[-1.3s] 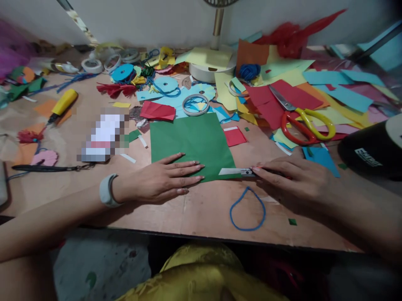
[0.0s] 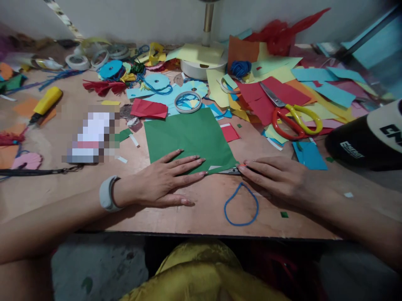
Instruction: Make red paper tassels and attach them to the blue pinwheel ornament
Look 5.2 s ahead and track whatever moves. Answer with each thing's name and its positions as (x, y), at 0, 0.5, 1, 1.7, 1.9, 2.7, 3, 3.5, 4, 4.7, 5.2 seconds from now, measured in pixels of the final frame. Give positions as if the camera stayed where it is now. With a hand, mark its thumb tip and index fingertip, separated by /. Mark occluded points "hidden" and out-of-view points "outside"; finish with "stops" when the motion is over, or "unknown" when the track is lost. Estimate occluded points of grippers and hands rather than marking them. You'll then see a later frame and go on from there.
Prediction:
orange utility knife: (246, 171) (241, 172) (240, 174) (234, 176) (233, 176) (226, 177) (224, 178) (219, 179) (217, 180) (217, 181) (212, 182)
right hand: (252, 180)/(239, 171) (252, 181)/(233, 173) (250, 182)/(231, 176) (245, 183)/(227, 177) (245, 183)/(226, 177) (239, 183)/(221, 176) (237, 183)/(219, 177) (230, 184)/(214, 178) (232, 186)/(210, 179) (232, 187)/(210, 180) (228, 188)/(203, 181)

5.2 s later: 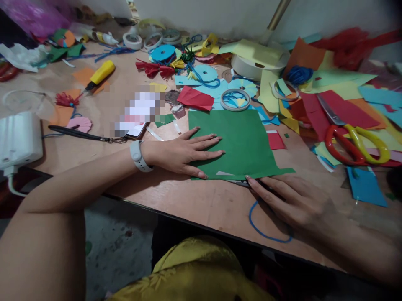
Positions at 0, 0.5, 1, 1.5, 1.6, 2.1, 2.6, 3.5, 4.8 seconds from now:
orange utility knife: (254, 185) (253, 186) (248, 185) (246, 184) (245, 184) (243, 184) (241, 185) (236, 184) (233, 184)
left hand: (204, 177)/(224, 156) (204, 177)/(224, 156) (204, 178)/(223, 156) (204, 178)/(223, 156) (201, 179)/(222, 156) (196, 182)/(219, 156) (197, 183)/(218, 156) (194, 176)/(218, 155) (193, 175)/(220, 155)
right hand: (268, 195)/(250, 182) (265, 195)/(249, 182) (262, 195)/(243, 181) (259, 193)/(240, 180) (259, 193)/(240, 181) (253, 191)/(236, 180) (249, 192)/(234, 182) (242, 194)/(228, 182) (237, 194)/(224, 181)

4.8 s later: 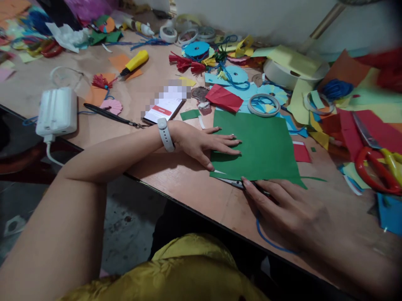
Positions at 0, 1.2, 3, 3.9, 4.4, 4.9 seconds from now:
green paper sheet: (254, 147) (262, 146) outside stops
orange utility knife: (250, 187) (321, 167) outside stops
narrow green paper strip: hidden (257, 170) (263, 168) (295, 168) (260, 179) (267, 189)
left hand: (212, 171)/(242, 156) (233, 186)/(236, 172) (245, 165)/(245, 164) (310, 171)/(294, 173) (315, 164)/(293, 167) (307, 169)/(302, 164)
right hand: (253, 197)/(243, 182) (313, 167)/(315, 150) unknown

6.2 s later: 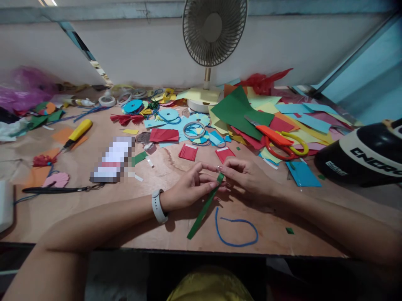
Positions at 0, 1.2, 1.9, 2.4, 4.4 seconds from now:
narrow green paper strip: (206, 207) (208, 208) (208, 205) (209, 194) (220, 185)
left hand: (221, 184)/(217, 174) (223, 186)/(222, 190) (223, 186)/(222, 190) (222, 182)/(222, 180) (221, 193)/(216, 197)
right hand: (219, 168)/(227, 178) (219, 169)/(227, 179) (219, 168)/(225, 175) (223, 161)/(228, 169) (231, 188)/(217, 187)

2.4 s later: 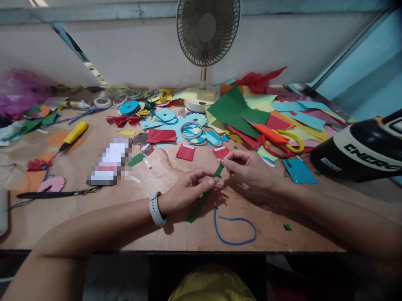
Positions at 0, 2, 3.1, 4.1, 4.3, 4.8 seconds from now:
narrow green paper strip: (207, 194) (217, 184) (226, 196) (222, 203) (210, 187) (209, 179)
left hand: (220, 181)/(220, 180) (218, 193)/(214, 196) (221, 192)/(221, 165) (215, 177)/(222, 182) (212, 176)/(219, 180) (203, 164)/(217, 167)
right hand: (220, 161)/(225, 168) (228, 187)/(215, 187) (214, 187)/(216, 186) (211, 191)/(212, 188) (210, 193)/(211, 193) (213, 186)/(214, 189)

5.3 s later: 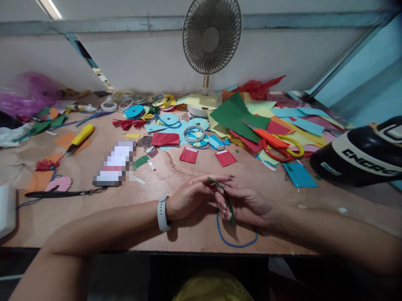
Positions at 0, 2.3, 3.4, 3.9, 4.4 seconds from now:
orange utility knife: (266, 136) hidden (236, 174) stops
narrow green paper strip: (226, 199) (196, 175) (198, 176) stops
left hand: (215, 186)/(234, 178) (197, 154)/(210, 164) (183, 152)/(209, 155) (184, 152)/(209, 153) (185, 153)/(211, 158)

